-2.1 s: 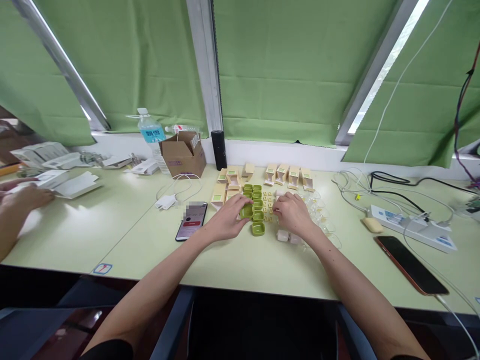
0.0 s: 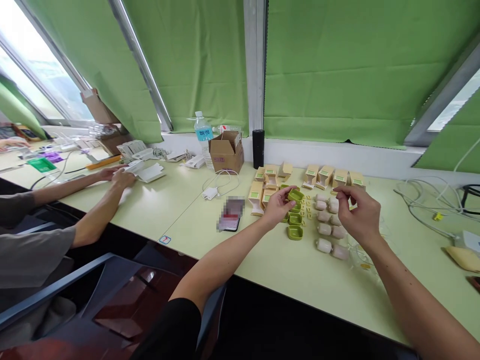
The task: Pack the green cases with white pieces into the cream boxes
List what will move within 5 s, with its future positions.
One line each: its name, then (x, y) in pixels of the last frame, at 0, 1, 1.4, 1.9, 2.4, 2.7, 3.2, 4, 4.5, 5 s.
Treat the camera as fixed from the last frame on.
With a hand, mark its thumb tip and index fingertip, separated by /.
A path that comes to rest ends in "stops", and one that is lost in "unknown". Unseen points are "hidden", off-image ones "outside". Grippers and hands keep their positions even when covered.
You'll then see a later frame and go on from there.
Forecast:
green plastic case lid: (295, 196) (298, 200) (301, 201) (309, 206) (311, 208) stops
small yellow insert: (335, 194) (329, 203) (322, 208) (318, 209) (319, 211) hidden hidden hidden hidden hidden
left hand: (301, 204)/(297, 189) (298, 200)/(299, 193) (299, 200)/(305, 194) (306, 206)/(310, 198) (309, 210)/(313, 200) (310, 212)/(315, 202) (315, 216)/(317, 204) (312, 215)/(308, 205) (313, 216)/(305, 208) (311, 209)/(306, 209)
right hand: (341, 196)/(333, 194) (333, 205)/(329, 205) (328, 209)/(322, 206) (321, 213)/(316, 210) (320, 213)/(316, 211) (318, 213)/(313, 212) (320, 214)/(313, 214) (321, 215)/(314, 211) (312, 218)/(319, 202) (313, 217)/(321, 202)

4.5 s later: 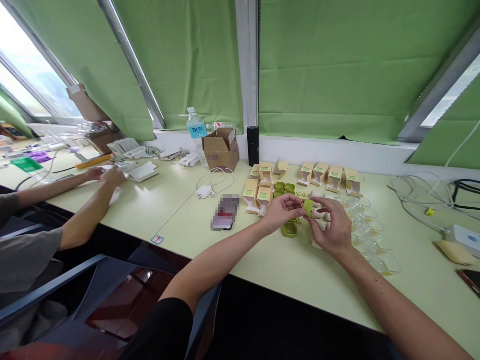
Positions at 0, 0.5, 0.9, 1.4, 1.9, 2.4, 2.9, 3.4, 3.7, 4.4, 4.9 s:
green plastic case lid: (307, 207) (307, 207) (306, 205) (310, 205) (306, 206) (307, 209) (307, 209) (308, 208) (307, 208) (300, 201) (306, 205)
left hand: (307, 213)/(300, 205) (305, 207)/(301, 206) (305, 206)/(300, 204) (300, 199)/(297, 201) (303, 206)/(310, 202) (302, 205)/(309, 208) (302, 207)/(309, 206) (303, 207)/(309, 206) (303, 207)/(309, 206) (297, 199)/(303, 198) (303, 205)/(308, 206)
right hand: (307, 215)/(314, 200) (308, 214)/(316, 199) (308, 213)/(314, 199) (310, 212)/(321, 197) (307, 214)/(310, 208) (306, 215)/(303, 209) (306, 215)/(302, 208) (307, 215)/(301, 213) (307, 216)/(302, 212) (314, 211)/(311, 199) (308, 213)/(302, 208)

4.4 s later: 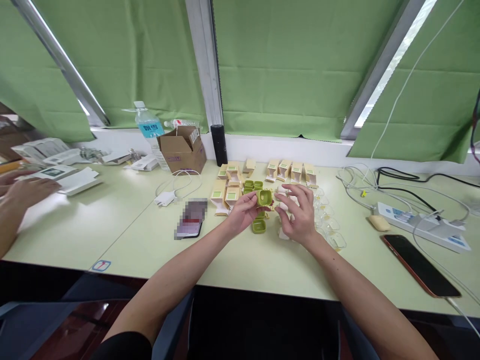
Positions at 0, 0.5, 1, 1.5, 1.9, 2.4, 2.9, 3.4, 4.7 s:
white cylindrical piece: (283, 234) (283, 234) (283, 234) (283, 233) (280, 183) (274, 192) (272, 197) (271, 199) (265, 198)
left hand: (261, 197)/(267, 195) (266, 202)/(272, 202) (256, 193)/(261, 191) (256, 193)/(261, 192) (257, 193)/(262, 190) (261, 193)/(261, 186) (265, 196)/(265, 188) stops
right hand: (278, 206)/(274, 196) (273, 209)/(267, 205) (283, 221)/(284, 215) (285, 234)/(285, 229) (277, 186)/(279, 181) (272, 193)/(273, 191) (271, 197)/(269, 195) (270, 198)/(267, 196) (270, 206)/(265, 192)

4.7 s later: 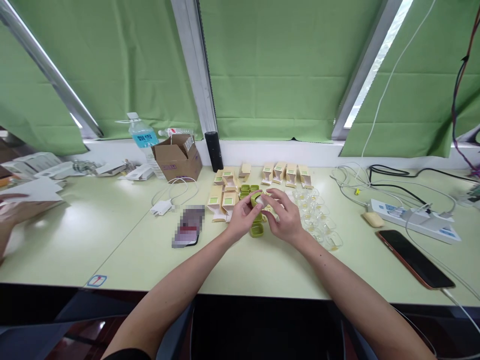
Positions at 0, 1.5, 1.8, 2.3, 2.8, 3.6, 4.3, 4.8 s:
clear plastic case cover: hidden hidden hidden hidden hidden (316, 230) (318, 213) (273, 204)
left hand: (263, 204)/(263, 190) (268, 208)/(267, 199) (266, 207)/(267, 203) (255, 200)/(262, 200) (257, 202)/(261, 203) (250, 195)/(255, 194) (250, 196)/(257, 193) (248, 196)/(249, 184)
right hand: (266, 209)/(260, 196) (265, 211)/(259, 196) (263, 212)/(258, 195) (262, 210)/(257, 194) (263, 211)/(258, 198) (324, 218)/(317, 219) (326, 223)/(325, 225) (269, 204)/(272, 192)

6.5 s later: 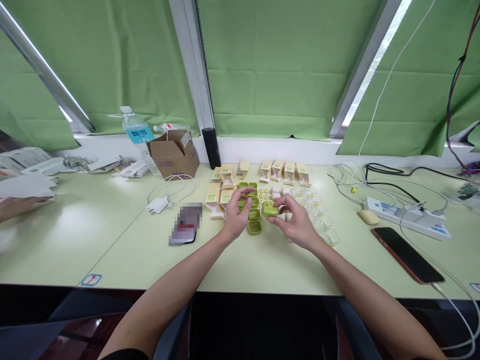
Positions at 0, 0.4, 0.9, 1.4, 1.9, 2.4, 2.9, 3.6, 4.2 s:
green plastic case lid: (270, 208) (272, 231) stops
clear plastic case cover: (270, 216) (272, 239) stops
cream cardboard box: (243, 169) (243, 169) (243, 169) (243, 167) (259, 145) (273, 183) (282, 182) (264, 199) (262, 198)
left hand: (253, 198)/(255, 191) (249, 197)/(251, 189) (256, 188)/(252, 185) (254, 183)/(251, 181) (253, 188)/(259, 179) (264, 228)/(263, 216) (268, 232)/(272, 223) (255, 216)/(260, 204) (256, 213)/(261, 201)
right hand: (269, 217)/(276, 210) (278, 241)/(268, 227) (280, 223)/(277, 210) (279, 211)/(277, 204) (283, 191)/(286, 174) (275, 200)/(275, 177) (284, 194)/(280, 182) (270, 220)/(265, 198) (269, 213)/(267, 198)

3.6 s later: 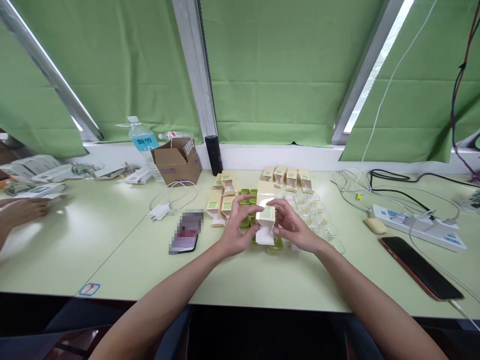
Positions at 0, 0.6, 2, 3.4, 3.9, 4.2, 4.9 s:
green plastic case lid: (276, 244) (276, 244) (276, 244) (276, 244) (274, 240) (273, 239) (251, 218)
clear plastic case cover: (275, 251) (275, 251) (275, 251) (275, 251) (274, 250) (273, 249) (241, 226)
cream cardboard box: (265, 207) (264, 206) (263, 203) (248, 203) (231, 242) (234, 241) (239, 240)
left hand: (257, 224)/(262, 211) (258, 221)/(263, 209) (257, 221)/(256, 211) (247, 214)/(238, 191) (225, 247)/(239, 220) (222, 241)/(230, 212) (234, 240)/(237, 229)
right hand: (273, 229)/(267, 206) (271, 221)/(269, 205) (268, 229)/(266, 206) (270, 233)/(262, 212) (274, 253)/(274, 244) (276, 248)/(274, 243) (253, 227)/(247, 209)

